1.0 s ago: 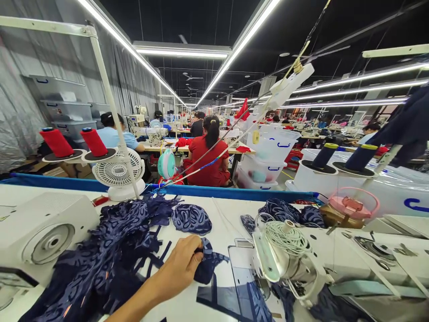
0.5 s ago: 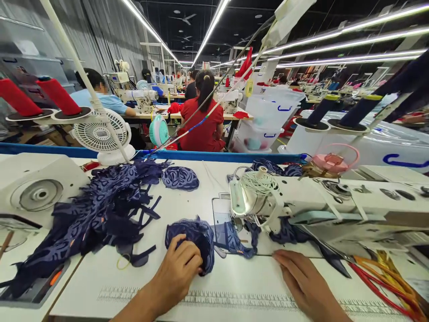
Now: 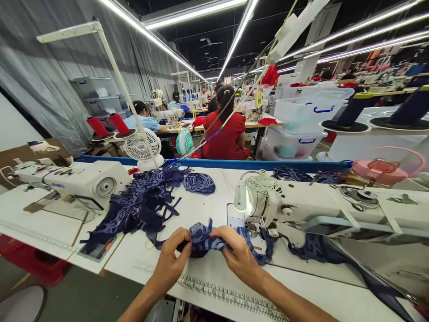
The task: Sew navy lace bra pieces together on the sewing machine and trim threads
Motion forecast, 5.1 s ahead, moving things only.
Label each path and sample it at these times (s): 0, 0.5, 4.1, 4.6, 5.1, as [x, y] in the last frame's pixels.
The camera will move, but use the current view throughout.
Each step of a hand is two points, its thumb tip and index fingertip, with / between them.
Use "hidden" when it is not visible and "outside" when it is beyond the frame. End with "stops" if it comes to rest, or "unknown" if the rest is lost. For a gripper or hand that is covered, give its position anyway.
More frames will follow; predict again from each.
navy lace bra cup: [213, 241] [206, 255] [222, 258] stops
navy lace bra cup: [196, 234] [194, 212] [184, 251] stops
left hand: [190, 240]/[189, 247] [187, 199]/[186, 207] unknown
right hand: [222, 243]/[211, 239] [220, 254]/[219, 268] unknown

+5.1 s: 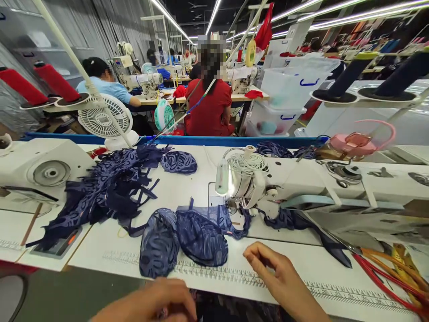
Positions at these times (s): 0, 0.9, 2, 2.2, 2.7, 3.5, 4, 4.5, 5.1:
navy lace bra cup: [201, 238] [215, 238] [211, 248] [210, 247] [216, 252] [213, 240] stops
navy lace bra band: [246, 222] [246, 222] [263, 221] [263, 220] [243, 251] [241, 240] [241, 239] stops
left hand: [192, 303]/[196, 306] [215, 227]/[224, 225] [224, 215]/[221, 215] [224, 216]/[220, 216] [229, 229]/[230, 217] [228, 223]/[231, 214] stops
right hand: [246, 252]/[250, 266] [227, 237]/[230, 247] [236, 243]/[231, 235] [238, 242]/[232, 234] [236, 225]/[229, 213] [243, 219]/[240, 224] [248, 218]/[245, 220] [256, 213]/[247, 208] [250, 219]/[243, 216]

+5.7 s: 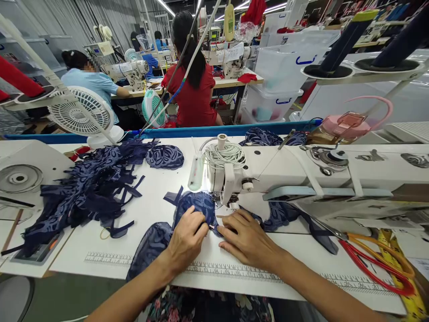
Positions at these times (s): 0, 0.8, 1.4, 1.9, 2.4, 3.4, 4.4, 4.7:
navy lace bra cup: [196, 211] [200, 208] [203, 201] [194, 201] [194, 199] [203, 194] [203, 197] [202, 190]
navy lace bra cup: [149, 250] [149, 250] [149, 250] [149, 250] [149, 250] [149, 250] [163, 227] [164, 225]
navy lace bra band: [256, 219] [252, 214] [253, 211] [237, 229] [241, 252] [230, 244] [225, 245] [219, 237]
left hand: [199, 228]/[209, 229] [209, 227]/[217, 224] [211, 212]/[216, 212] [198, 216]/[212, 214] [196, 216]/[211, 216] [205, 209]/[214, 207] [210, 218]/[217, 212] [200, 210]/[211, 203]
right hand: [223, 241]/[220, 231] [222, 248]/[220, 237] [222, 236]/[219, 222] [270, 241]/[244, 224] [262, 274]/[231, 261] [239, 227]/[218, 222] [237, 233]/[217, 226] [237, 229]/[216, 223]

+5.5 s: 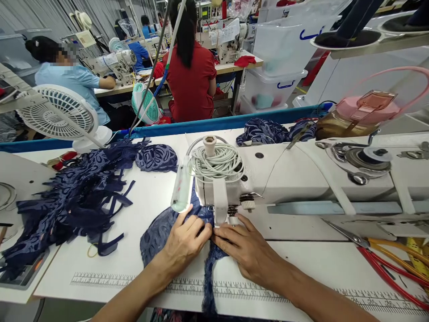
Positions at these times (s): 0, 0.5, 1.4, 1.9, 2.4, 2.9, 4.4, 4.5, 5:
navy lace bra cup: [158, 234] [157, 237] [159, 230] [158, 229] [172, 230] [167, 226] [164, 217] [164, 216] [178, 230]
navy lace bra band: [214, 252] [214, 252] [200, 258] [198, 259] [205, 285] [189, 280] [188, 269] [188, 270] [162, 268]
left hand: [204, 227]/[210, 226] [204, 230]/[213, 223] [197, 220]/[208, 218] [200, 220]/[209, 215] [203, 232]/[209, 232] [197, 226]/[208, 227] [198, 220]/[204, 216] [200, 221]/[204, 219] [159, 221]/[170, 204]
right hand: [236, 245]/[213, 239] [236, 247]/[213, 239] [237, 240]/[212, 232] [237, 238]/[213, 228] [234, 236]/[214, 230] [231, 239]/[212, 230] [229, 225]/[213, 219] [224, 219]/[211, 214] [220, 215]/[216, 222]

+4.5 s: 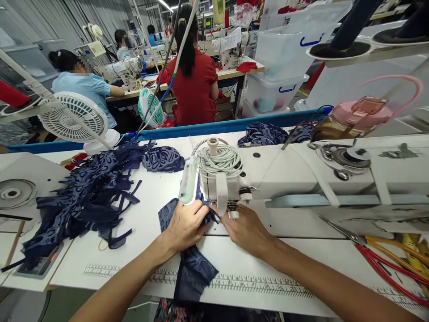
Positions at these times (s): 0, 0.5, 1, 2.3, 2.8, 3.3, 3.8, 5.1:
navy lace bra cup: [199, 190] [197, 198] [199, 189] [183, 186] [183, 186] [183, 184] [199, 191] [199, 187]
navy lace bra cup: [169, 215] [181, 232] [166, 215] [168, 212] stops
navy lace bra band: [192, 262] [168, 261] [152, 237] [154, 236] [153, 235] [155, 234] [156, 233] [151, 237]
left hand: [203, 218]/[207, 216] [164, 217]/[175, 203] [207, 215]/[208, 211] [205, 216]/[210, 219] [205, 216]/[212, 215] [202, 215]/[213, 215] [207, 213]/[211, 216] [209, 207]/[209, 211]
right hand: [226, 216]/[214, 212] [222, 212]/[218, 219] [217, 213]/[212, 212] [225, 228]/[219, 224] [222, 234]/[212, 223] [224, 230]/[212, 218] [223, 228]/[211, 216] [223, 228]/[212, 220]

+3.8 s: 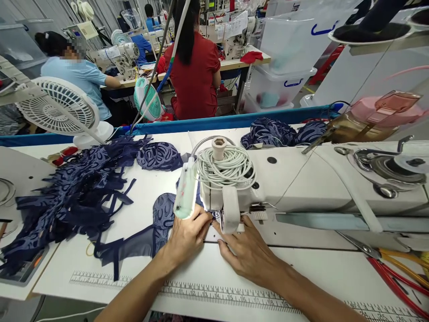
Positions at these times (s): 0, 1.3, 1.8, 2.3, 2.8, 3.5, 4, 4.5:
navy lace bra cup: [198, 193] [197, 188] [194, 190] [195, 191] [192, 191] [195, 201] [181, 183] [180, 179]
right hand: [223, 236]/[211, 222] [223, 236]/[211, 226] [226, 235]/[215, 229] [224, 234]/[212, 224] [226, 234]/[212, 225] [227, 229]/[213, 220] [227, 230]/[211, 223] [227, 226]/[218, 223]

